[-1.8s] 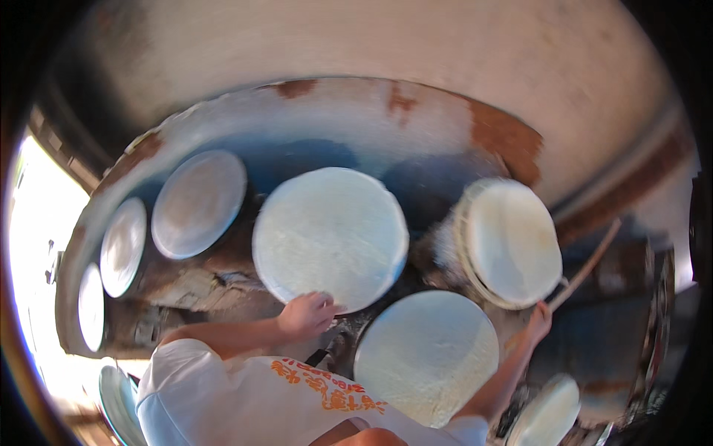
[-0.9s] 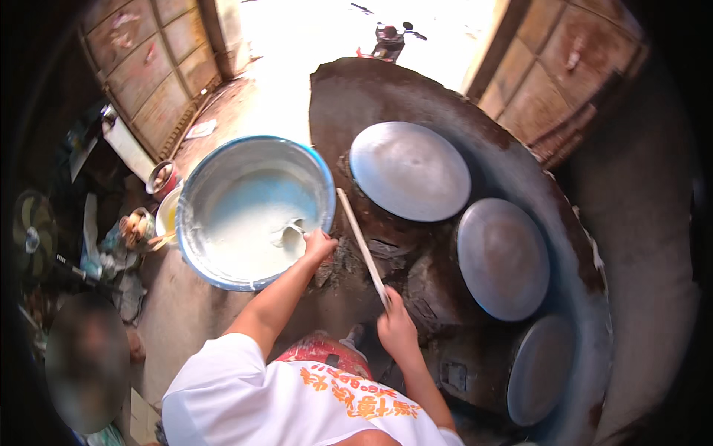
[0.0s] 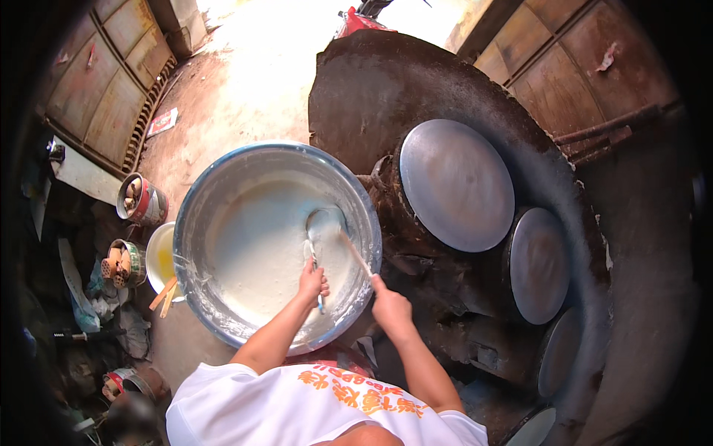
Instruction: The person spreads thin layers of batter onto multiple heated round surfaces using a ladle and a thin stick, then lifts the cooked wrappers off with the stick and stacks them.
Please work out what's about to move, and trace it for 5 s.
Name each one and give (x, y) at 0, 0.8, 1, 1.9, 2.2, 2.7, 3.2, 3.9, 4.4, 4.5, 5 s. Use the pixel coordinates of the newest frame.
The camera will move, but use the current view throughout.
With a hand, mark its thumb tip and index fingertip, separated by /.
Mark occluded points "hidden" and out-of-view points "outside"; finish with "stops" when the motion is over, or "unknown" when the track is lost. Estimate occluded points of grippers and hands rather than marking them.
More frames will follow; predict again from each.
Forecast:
metal ladle: (313, 251) (295, 142) (252, 199) (596, 377) (584, 387) (582, 365) (581, 353) (579, 338) (580, 327) (581, 329) (579, 339)
thin flat wooden stick: (359, 259) (433, 282) (381, 270) (545, 370) (535, 403) (537, 402) (551, 389) (561, 373) (563, 381) stops
left hand: (323, 270)/(316, 256) (259, 245)/(277, 342) (214, 284)/(225, 338) (588, 371)/(582, 378) (581, 379)/(578, 382) (580, 359)/(578, 359) (576, 360)/(578, 353) (565, 337)/(574, 336) (572, 338)/(573, 324) (573, 339)/(574, 326) (572, 351)/(573, 337)
right hand: (381, 298)/(375, 281) (450, 340)/(440, 289) (399, 340)/(387, 304) (514, 389)/(525, 387) (511, 411)/(517, 408) (520, 407)/(530, 404) (534, 398)/(541, 395) (536, 390)/(543, 389) (545, 391)/(551, 388) stops

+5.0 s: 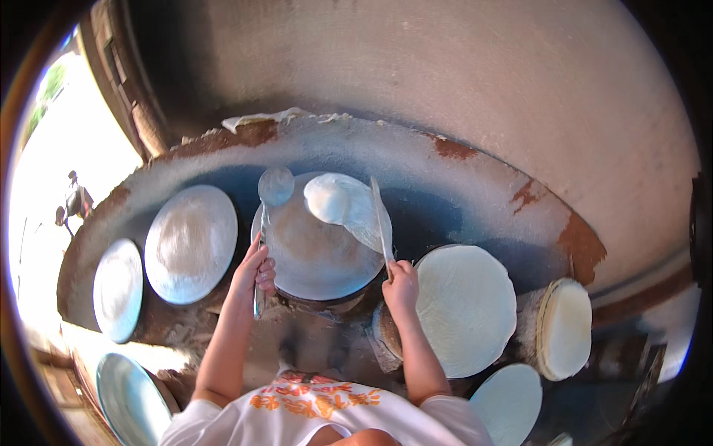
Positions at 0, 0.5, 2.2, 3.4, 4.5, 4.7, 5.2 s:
metal ladle: (265, 221) (267, 229) (236, 216) (204, 262) (163, 267) (151, 299) (178, 325)
thin flat wooden stick: (383, 229) (345, 212) (313, 209) (325, 255) (318, 301) (338, 287) (299, 281)
left hand: (266, 245)/(264, 229) (265, 251)/(266, 238) (248, 250)/(233, 234) (217, 318)/(209, 285) (158, 317)/(166, 282) (123, 355)/(159, 318) (127, 392)/(151, 405)
right hand: (381, 272)/(379, 256) (364, 244)/(358, 233) (354, 226)/(347, 219) (333, 307)/(335, 295) (310, 324)/(318, 318) (330, 307)/(336, 300) (333, 335)/(335, 324)

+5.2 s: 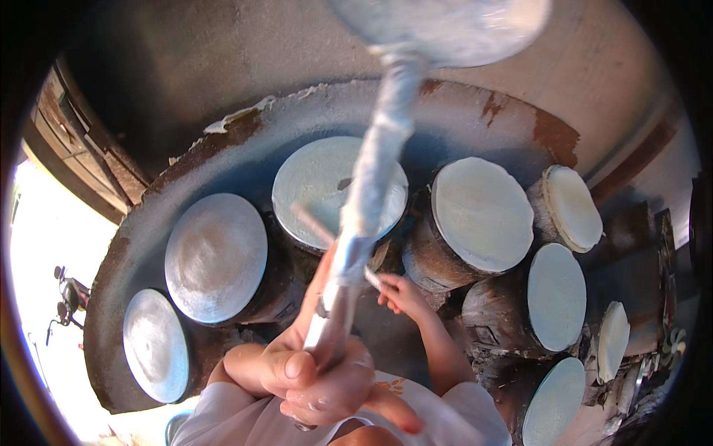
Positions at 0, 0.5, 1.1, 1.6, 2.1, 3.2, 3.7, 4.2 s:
metal ladle: (379, 156) (372, 148) (323, 190) (326, 208) (255, 216) (206, 242) (181, 243) (165, 275)
thin flat wooden stick: (334, 243) (393, 206) (404, 204) (377, 255) (340, 229) (262, 254) (231, 232) (224, 243)
left hand: (278, 372)/(340, 341) (338, 236)/(352, 196) (314, 196)/(310, 213) (340, 211)/(335, 213) (248, 227)/(246, 247) (214, 252)/(207, 238) (199, 270)/(188, 251) (177, 293)/(170, 281)
right hand: (387, 277)/(383, 268) (406, 235)/(405, 219) (414, 238)/(412, 222) (385, 273)/(385, 261) (376, 262)/(373, 247) (277, 277)/(271, 262) (263, 266)/(254, 252) (248, 266)/(239, 255)

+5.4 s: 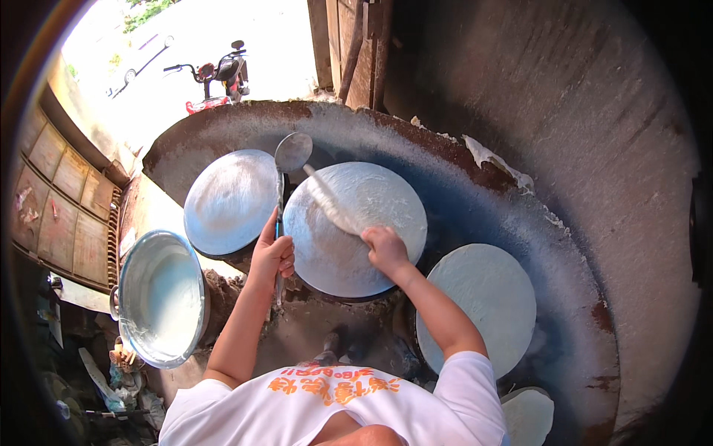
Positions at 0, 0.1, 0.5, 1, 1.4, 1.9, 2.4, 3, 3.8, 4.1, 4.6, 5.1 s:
metal ladle: (280, 195) (272, 195) (255, 205) (188, 168) (264, 178) (197, 186) (111, 225) (115, 231) (286, 250) (325, 249) (322, 255) (228, 269)
thin flat wooden stick: (340, 209) (336, 227) (332, 230) (341, 243) (390, 248) (353, 282) (295, 271) (310, 305) (394, 281) (401, 295) (395, 299) (352, 298)
left hand: (291, 243)/(279, 213) (284, 243)/(270, 213) (264, 252)/(251, 221) (204, 394)/(196, 295) (244, 438)/(280, 301) (175, 415)/(174, 377) (128, 290)/(127, 244) (137, 293)/(135, 246) (277, 309)/(282, 261) (304, 293)/(317, 252) (326, 265)/(332, 246) (217, 287)/(208, 299)
right hand: (376, 251)/(368, 243) (375, 265)/(367, 256) (378, 260)/(368, 250) (395, 260)/(384, 251) (426, 278)/(414, 267) (391, 325)/(385, 314) (286, 284)/(291, 281) (300, 334)/(307, 325) (388, 324)/(392, 313) (389, 333)/(400, 321) (379, 340)/(384, 331) (349, 350)/(357, 338)

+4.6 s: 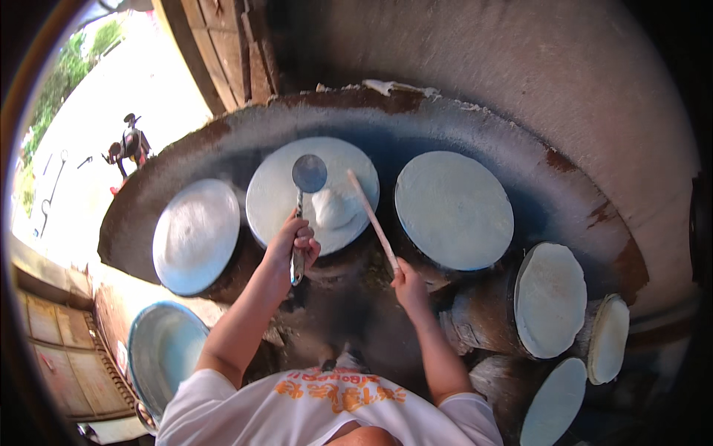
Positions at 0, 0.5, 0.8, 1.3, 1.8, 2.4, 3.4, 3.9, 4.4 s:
metal ladle: (300, 210) (226, 263) (187, 363) hidden hidden hidden hidden (233, 361) (193, 360)
thin flat wooden stick: (378, 229) (342, 248) (353, 291) (597, 294) (600, 273) (634, 353) (617, 384) (604, 338) (251, 337)
thin round cooked wrapper: (550, 300) (550, 300) (550, 300) (535, 300) (548, 299) (591, 321) (602, 336) (609, 343) (609, 343)
left hand: (306, 220)/(303, 205) (223, 291)/(220, 309) (186, 296)/(190, 295) (251, 273)/(256, 269) (512, 214)/(512, 205) (625, 258)/(621, 256) (574, 304)/(582, 302) (363, 376)/(360, 360) (217, 337)/(208, 346)
right hand: (386, 272)/(385, 262) (367, 295)/(367, 282) (372, 350)/(376, 334) (568, 327)/(575, 329) (580, 321)/(583, 321) (617, 357)/(619, 357) (601, 379)/(602, 378) (562, 361)/(560, 355) (314, 361)/(299, 342)

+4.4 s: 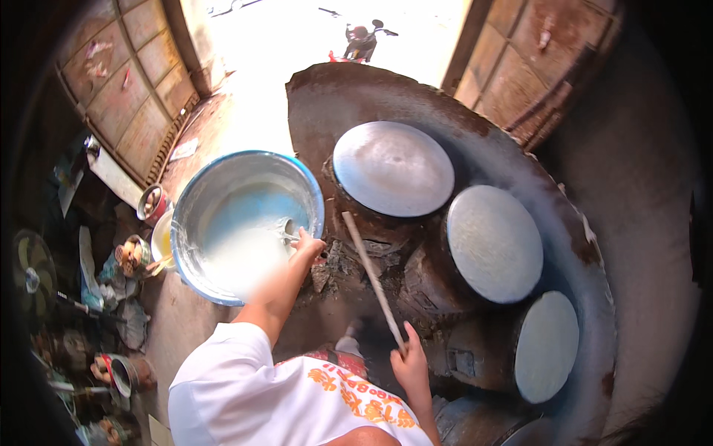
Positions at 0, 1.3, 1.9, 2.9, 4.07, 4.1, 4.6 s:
metal ladle: (292, 235) (260, 183) (156, 45) (277, 101) (421, 127) (421, 128) (395, 119)
thin flat wooden stick: (375, 283) (297, 242) (246, 73) (363, 174) (446, 197) (445, 200) (437, 172)
left hand: (317, 240)/(297, 234) (284, 221)/(283, 220) (164, 80)/(158, 101) (280, 146)/(286, 140) (405, 142)/(408, 138) (405, 142)/(408, 139) (381, 134)/(372, 142)
right hand: (398, 349)/(406, 327) (298, 264)/(303, 249) (253, 120)/(258, 93) (349, 205)/(356, 190) (423, 230)/(429, 218) (422, 229)/(428, 218) (427, 206)/(432, 196)

